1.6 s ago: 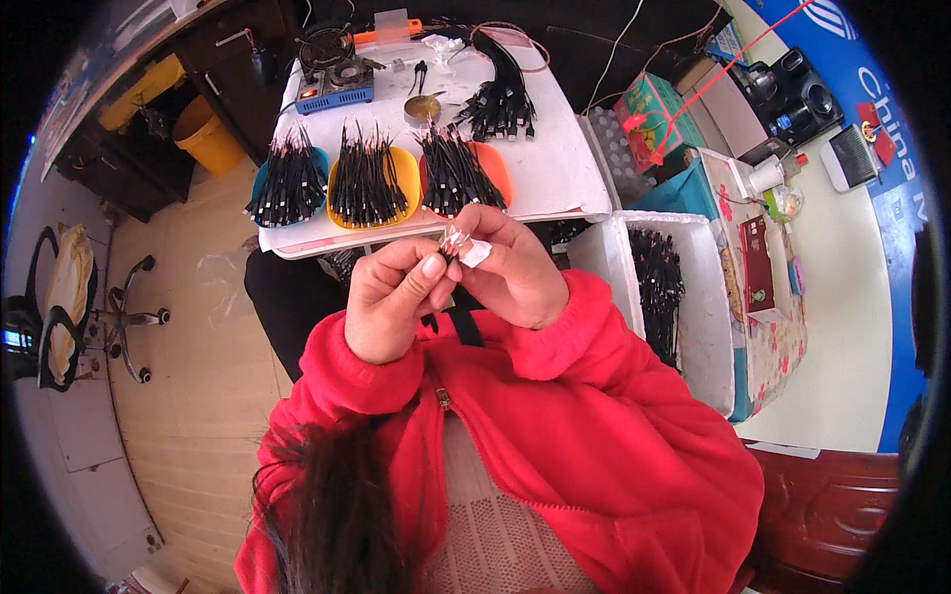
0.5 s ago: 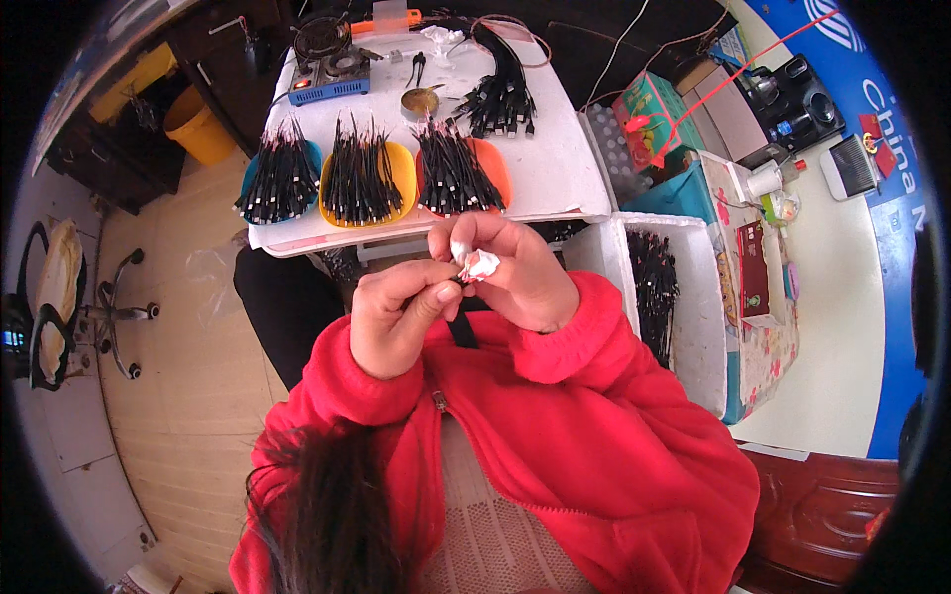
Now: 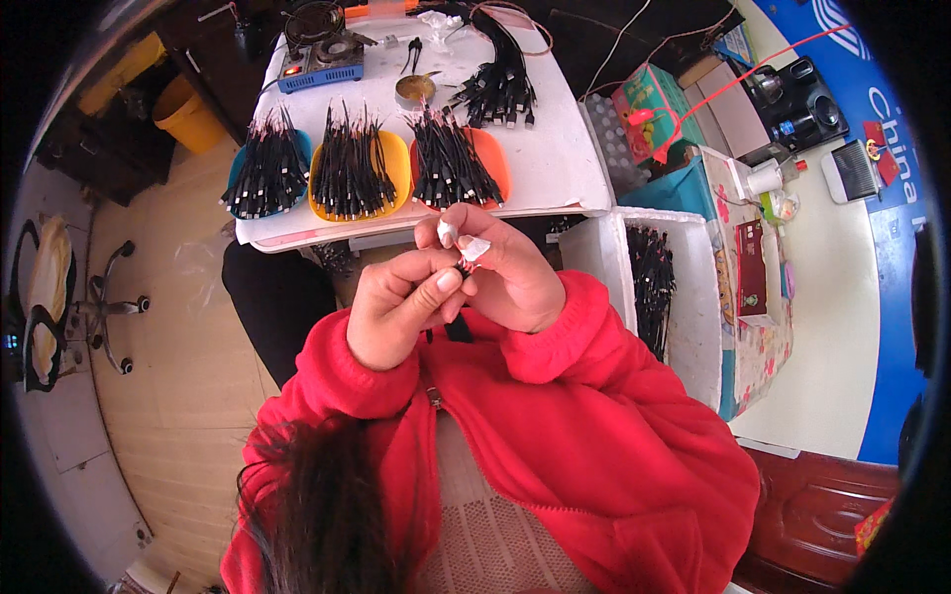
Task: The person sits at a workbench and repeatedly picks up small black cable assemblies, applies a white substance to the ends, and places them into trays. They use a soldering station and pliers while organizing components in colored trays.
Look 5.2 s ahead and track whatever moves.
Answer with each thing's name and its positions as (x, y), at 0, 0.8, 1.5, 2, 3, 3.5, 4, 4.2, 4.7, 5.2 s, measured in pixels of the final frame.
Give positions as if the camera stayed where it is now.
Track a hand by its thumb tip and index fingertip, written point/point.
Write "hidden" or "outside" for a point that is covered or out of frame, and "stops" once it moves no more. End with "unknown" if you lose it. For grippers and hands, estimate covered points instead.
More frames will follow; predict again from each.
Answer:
bunch of short black cables: (462, 269) (452, 268) (447, 266) (444, 258) (439, 283) (441, 275) (451, 277) (443, 274) (443, 278) (444, 287)
left hand: (450, 273)/(466, 287) (442, 272)/(459, 270) (441, 270)/(455, 279) (437, 268)/(448, 276) (427, 284)/(441, 298) (433, 289)/(433, 275) (438, 290)/(439, 277) (438, 288)/(445, 282) (440, 292)/(443, 284) (434, 297)/(436, 283)
right hand: (469, 243)/(454, 244) (472, 252)/(461, 248) (457, 251)/(439, 217) (458, 231)/(449, 221) (469, 286)/(457, 260) (463, 278)/(459, 258) (465, 271)/(466, 273) (470, 278)/(473, 261) (471, 277)/(467, 257) (462, 279)/(457, 268)

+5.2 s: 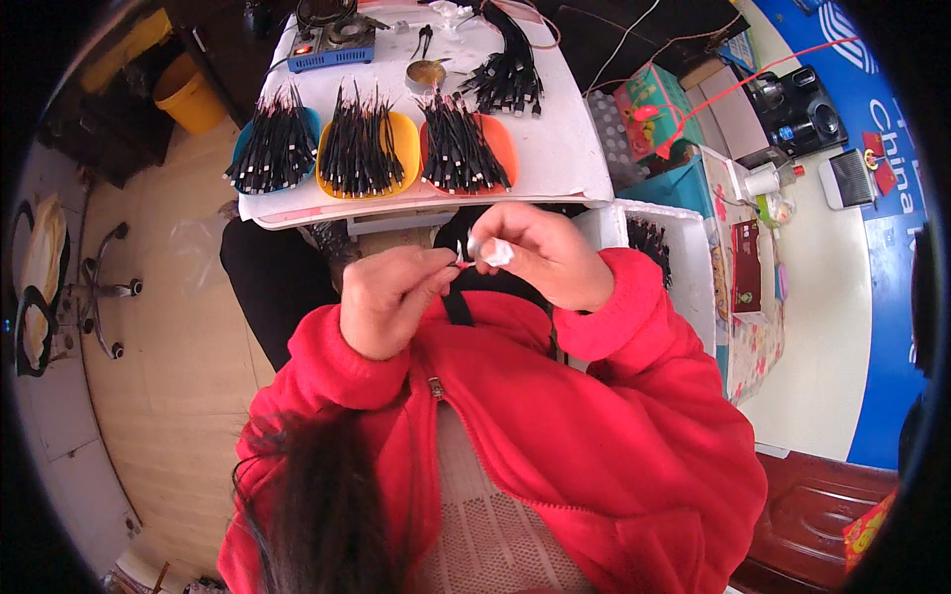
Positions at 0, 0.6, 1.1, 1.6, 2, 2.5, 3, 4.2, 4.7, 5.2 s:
bunch of short black cables: (456, 263) (445, 285) (453, 284) (464, 302) (464, 284) (469, 285) (465, 291) (421, 64) (418, 75) (419, 66)
left hand: (445, 274)/(448, 259) (436, 284)/(444, 283) (444, 284)/(452, 282) (454, 303)/(462, 301) (453, 287)/(457, 285) (453, 282)/(456, 280) (455, 292)/(468, 289) (414, 66)/(412, 64) (414, 88)/(411, 90) (413, 70)/(413, 64)
right hand: (475, 255)/(470, 245) (498, 241)/(500, 228) (474, 277)/(474, 267) (491, 298)/(484, 281) (485, 276)/(479, 262) (489, 287)/(480, 287) (486, 293)/(486, 281) (488, 133)/(473, 136) (482, 146)/(471, 144) (485, 149)/(474, 148)

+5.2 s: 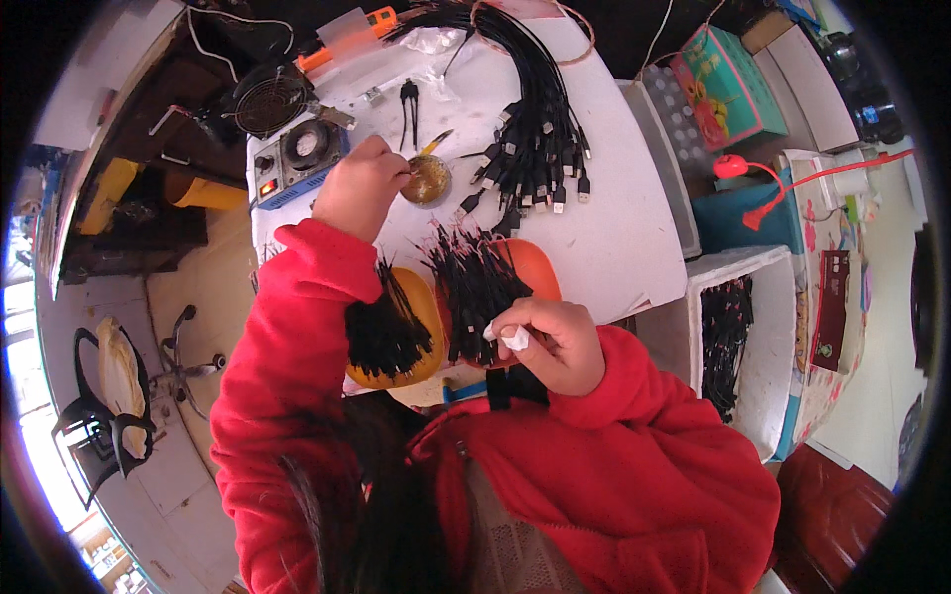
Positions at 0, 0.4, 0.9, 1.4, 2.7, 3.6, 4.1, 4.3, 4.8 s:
bunch of short black cables: (409, 171) (291, 160) (296, 145) (274, 163) (724, 324) hidden hidden hidden hidden
short black cable: hidden hidden hidden hidden hidden (239, 310) (259, 336) (230, 289) (270, 241)
short black cable: hidden hidden hidden hidden hidden (397, 319) (398, 329) (377, 344) (391, 341)
left hand: (403, 180)/(401, 170) (287, 167)/(283, 159) (292, 154)/(291, 147) (272, 168)/(269, 163) (344, 381)/(342, 369) (241, 320)/(239, 318) (255, 346)/(263, 335) (244, 296)/(243, 294) (264, 264)/(268, 254)
right hand: (510, 337)/(497, 334) (503, 346)/(490, 344) (497, 341)/(487, 339) (496, 359)/(483, 354) (722, 315)/(731, 304) (403, 336)/(418, 347) (404, 347)/(413, 352) (378, 374)/(386, 370) (401, 388)/(409, 384)

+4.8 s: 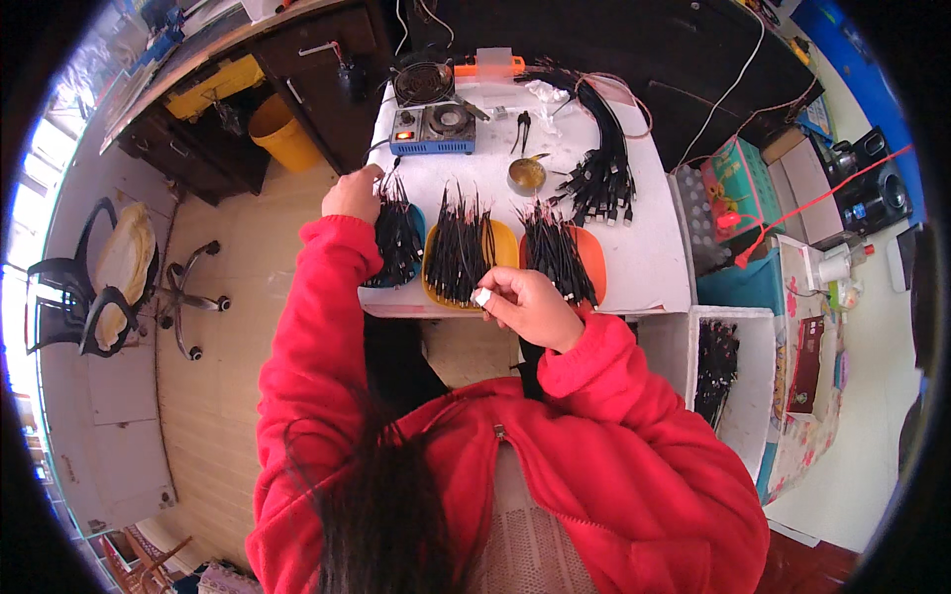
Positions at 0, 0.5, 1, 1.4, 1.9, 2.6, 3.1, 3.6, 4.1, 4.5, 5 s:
short black cable: (385, 175) (324, 117) (382, 199) (470, 367) (516, 346) (529, 377) (532, 376) (520, 328) (504, 327) (541, 321) (556, 321)
short black cable: (484, 260) (493, 265) (501, 313) (501, 357) (520, 345) (531, 375) (534, 375) (522, 328) (507, 331) (543, 319) (556, 319)
short black cable: hidden hidden hidden hidden hidden hidden hidden (577, 253) (597, 241) (549, 322) (559, 324)
left hand: (371, 190)/(376, 185) (339, 122)/(333, 115) (396, 206)/(395, 200) (465, 314)/(494, 316) (506, 343)/(527, 350) (520, 378)/(537, 385) (528, 381)/(547, 380) (519, 335)/(533, 332) (506, 297)/(521, 294) (547, 305)/(560, 296) (551, 325)/(565, 320)
right hand: (480, 299)/(482, 303) (493, 302)/(495, 302) (507, 347)/(509, 338) (518, 397)/(520, 382) (555, 352)/(549, 340) (555, 376)/(549, 373) (556, 368)/(550, 364) (579, 261)/(579, 257) (591, 256)/(597, 258) (548, 340)/(561, 336) (575, 319)/(574, 314)

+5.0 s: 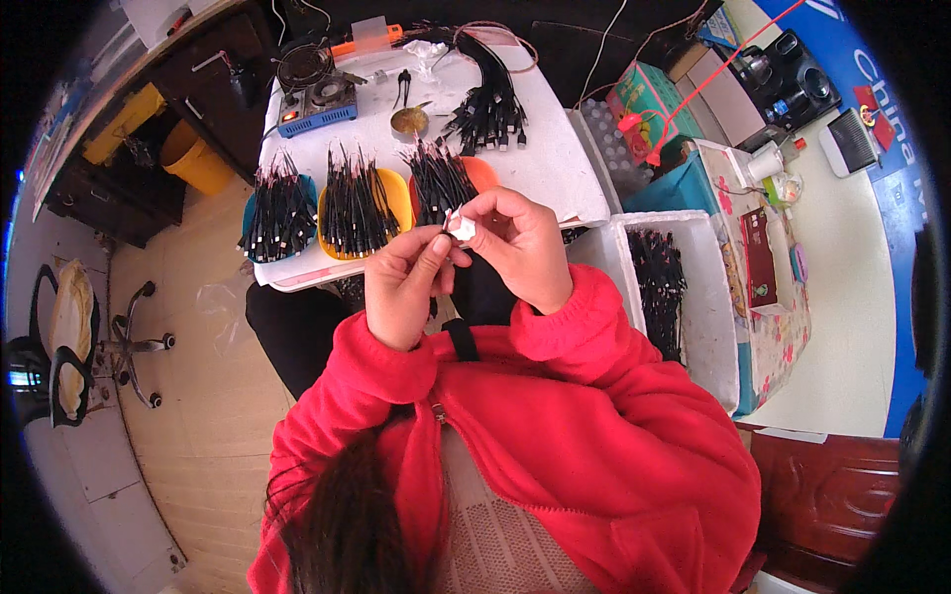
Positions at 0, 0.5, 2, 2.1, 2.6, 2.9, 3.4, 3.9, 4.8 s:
short black cable: (444, 235) (455, 237) (405, 298) (409, 303) (388, 302) (412, 263) (415, 271) (424, 280) (431, 280)
short black cable: (446, 235) (456, 237) (407, 298) (411, 303) (393, 305) (415, 263) (418, 270) (426, 281) (432, 281)
short black cable: (449, 238) (459, 237) (400, 264) (404, 267) (411, 285) (420, 266) (423, 272) (429, 282) (435, 282)
left hand: (442, 241)/(457, 235) (447, 242)/(464, 254) (399, 298)/(417, 305) (405, 309)/(422, 318) (376, 270)/(397, 280) (408, 266)/(430, 264) (411, 274)/(433, 272) (415, 280)/(437, 294) (424, 290)/(444, 289)
right hand: (462, 226)/(461, 223) (464, 223)/(456, 220) (442, 229)/(427, 238) (445, 214)/(428, 225) (434, 242)/(429, 236) (434, 249)/(428, 236) (444, 243)/(430, 240) (442, 249)/(428, 250) (439, 263)/(427, 246)

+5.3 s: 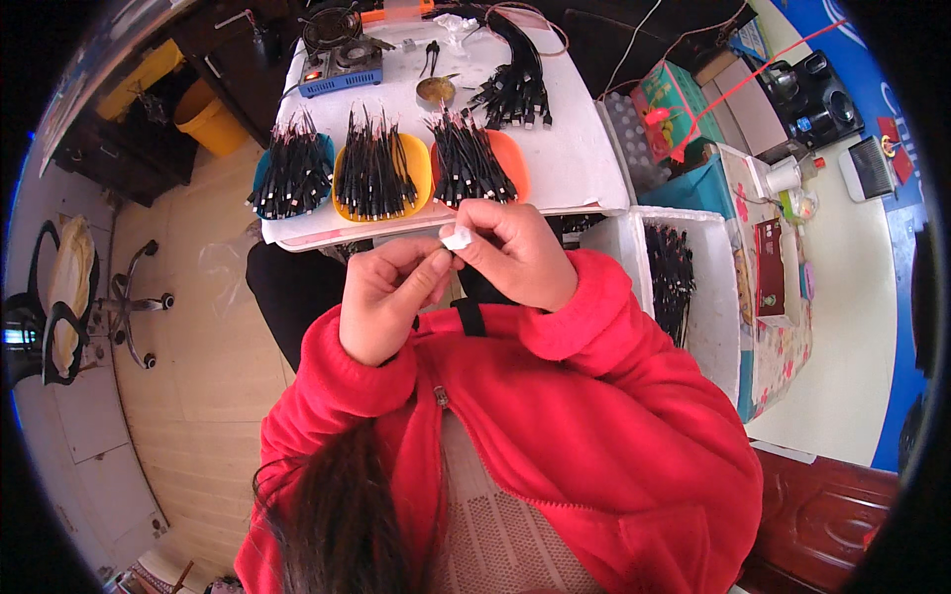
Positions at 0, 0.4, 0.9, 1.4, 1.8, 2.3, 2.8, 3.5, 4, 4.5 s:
short black cable: (449, 249) (443, 277) (453, 294) (460, 281) (464, 279) (456, 276) (458, 300) (442, 310) (451, 317) (448, 296)
short black cable: (450, 249) (445, 278) (455, 296) (461, 281) (464, 281) (458, 277) (459, 302) (443, 312) (452, 319) (450, 297)
short black cable: (452, 251) (446, 281) (455, 297) (461, 282) (465, 282) (458, 279) (460, 305) (443, 314) (452, 321) (450, 300)
left hand: (442, 257)/(456, 268) (436, 279)/(451, 290) (446, 298)/(454, 312) (445, 296)/(451, 275) (445, 294)/(452, 280) (442, 287)/(446, 279) (448, 305)/(459, 300) (426, 312)/(442, 305) (446, 323)/(454, 317) (436, 296)/(447, 293)
right hand: (454, 237)/(459, 251) (512, 190)/(508, 207) (482, 294)/(478, 277) (491, 274)/(494, 256) (480, 278)/(477, 280) (474, 268)/(473, 273) (488, 301)/(489, 292) (464, 314)/(464, 288) (473, 319)/(475, 303) (472, 293)/(472, 283)

